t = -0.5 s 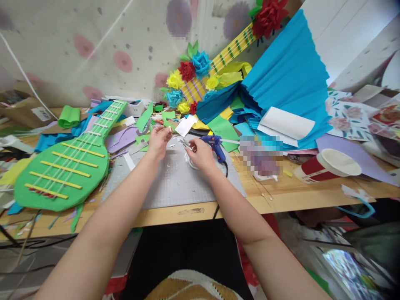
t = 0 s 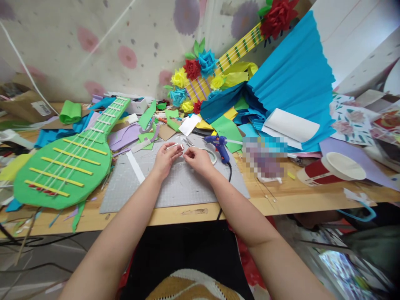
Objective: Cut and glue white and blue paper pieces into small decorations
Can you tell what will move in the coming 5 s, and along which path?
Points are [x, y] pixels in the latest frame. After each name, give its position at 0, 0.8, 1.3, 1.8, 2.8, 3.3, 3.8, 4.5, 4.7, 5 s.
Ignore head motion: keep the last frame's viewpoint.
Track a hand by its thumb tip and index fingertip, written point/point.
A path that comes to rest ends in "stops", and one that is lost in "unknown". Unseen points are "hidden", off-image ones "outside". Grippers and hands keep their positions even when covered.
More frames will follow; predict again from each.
tiny white paper roll: [182, 150] [182, 154] [182, 155] [166, 144] [171, 147] hidden hidden hidden hidden hidden
left hand: [179, 146]/[174, 144] [183, 154]/[176, 147] [182, 152]/[174, 147] [163, 143]/[164, 130] [171, 151]/[167, 145] [170, 144]/[164, 132] [170, 143]/[177, 132] [142, 155]/[144, 150] [140, 141]/[140, 139] [144, 128]/[141, 131]
right hand: [185, 155]/[184, 158] [188, 158]/[185, 160] [186, 158]/[184, 159] [187, 151]/[187, 153] [187, 153]/[186, 154] [187, 153]/[186, 154] [187, 152]/[186, 154] [190, 151]/[188, 153] [190, 151]/[188, 152] [180, 156]/[175, 151]

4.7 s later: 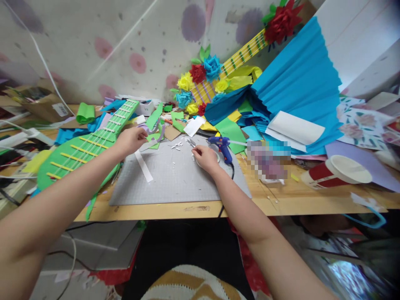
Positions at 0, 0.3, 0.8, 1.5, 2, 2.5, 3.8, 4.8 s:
white paper strip: [144, 167] [144, 167] [144, 167] [143, 170] [150, 169] [183, 143] [180, 159] [189, 154]
left hand: [147, 140]/[148, 139] [151, 128]/[149, 132] [141, 158]/[144, 153] [141, 161]/[144, 162] [146, 162]/[146, 160] [184, 148]/[178, 141] [185, 153]/[177, 146] [193, 157]/[191, 160]
right hand: [194, 152]/[192, 152] [185, 156]/[180, 151] [182, 150]/[176, 147] [182, 150]/[177, 150] [188, 151]/[183, 151] [183, 145]/[185, 141] [187, 154]/[184, 154] [192, 150]/[192, 146]

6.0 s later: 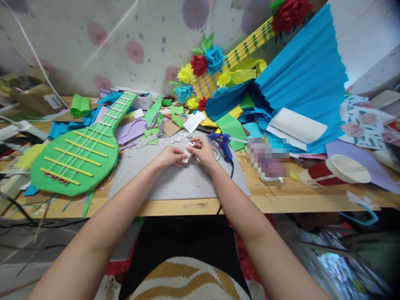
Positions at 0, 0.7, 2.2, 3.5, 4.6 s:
white-handled scissors: [212, 152] [212, 152] [194, 150] [186, 155] [189, 151]
white paper strip: [188, 153] [188, 154] [167, 155] [164, 146] [168, 145]
left hand: [193, 157]/[188, 158] [193, 160]/[187, 161] [168, 162]/[168, 162] [163, 144]/[166, 147] [168, 143]/[170, 149]
right hand: [186, 148]/[191, 142] [188, 145]/[194, 140] [200, 156]/[204, 152] [193, 142]/[184, 167] [196, 137]/[185, 160]

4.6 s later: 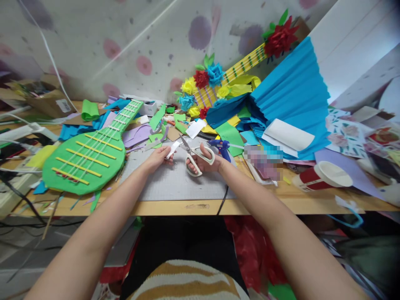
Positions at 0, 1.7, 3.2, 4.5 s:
white-handled scissors: [194, 154] [202, 154] [208, 156] [208, 156]
white paper strip: [173, 149] [150, 153] hidden [153, 155]
short white paper piece: hidden [155, 155] [158, 148] [187, 150]
left hand: [174, 147]/[174, 153] [150, 148]/[149, 148] [164, 143]/[163, 143] [174, 152]/[173, 153]
right hand: [199, 142]/[188, 162] [203, 156]/[208, 149] [175, 162]/[177, 154] [186, 153]/[187, 154]

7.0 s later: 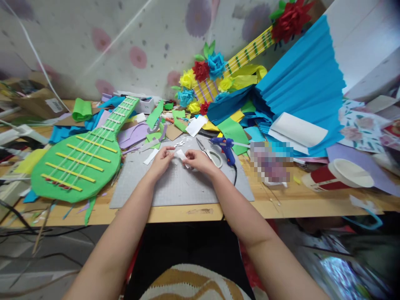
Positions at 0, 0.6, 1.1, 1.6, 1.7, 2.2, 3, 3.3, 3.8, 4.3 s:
blue hot glue gun: [226, 147] [226, 147] [226, 146] [213, 146] [204, 151] [201, 154] stops
short white paper piece: [182, 157] [190, 164] stops
right hand: [183, 162]/[184, 161] [190, 157]/[194, 149] [222, 153]/[232, 151] [206, 152]/[208, 153] [199, 156]/[202, 156] [195, 159]/[200, 159] [193, 160]/[198, 159] [193, 161]/[198, 160] [194, 160]/[198, 159] [195, 159]/[201, 161]

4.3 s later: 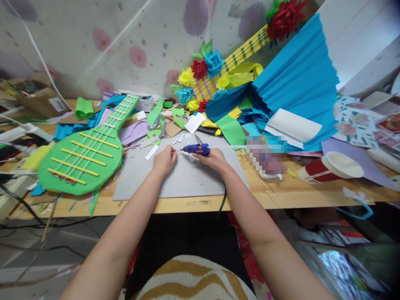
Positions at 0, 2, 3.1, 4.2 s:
blue hot glue gun: [199, 149] [228, 144] stops
short white paper piece: [191, 158] [187, 157] [184, 148] [179, 153]
thin white paper stick: [176, 150] [161, 144] hidden [176, 149]
left hand: [175, 153]/[174, 152] [160, 142]/[160, 145] unknown
right hand: [194, 154]/[200, 157] [187, 151]/[187, 139] [186, 145]/[191, 140] [184, 148]/[186, 149]

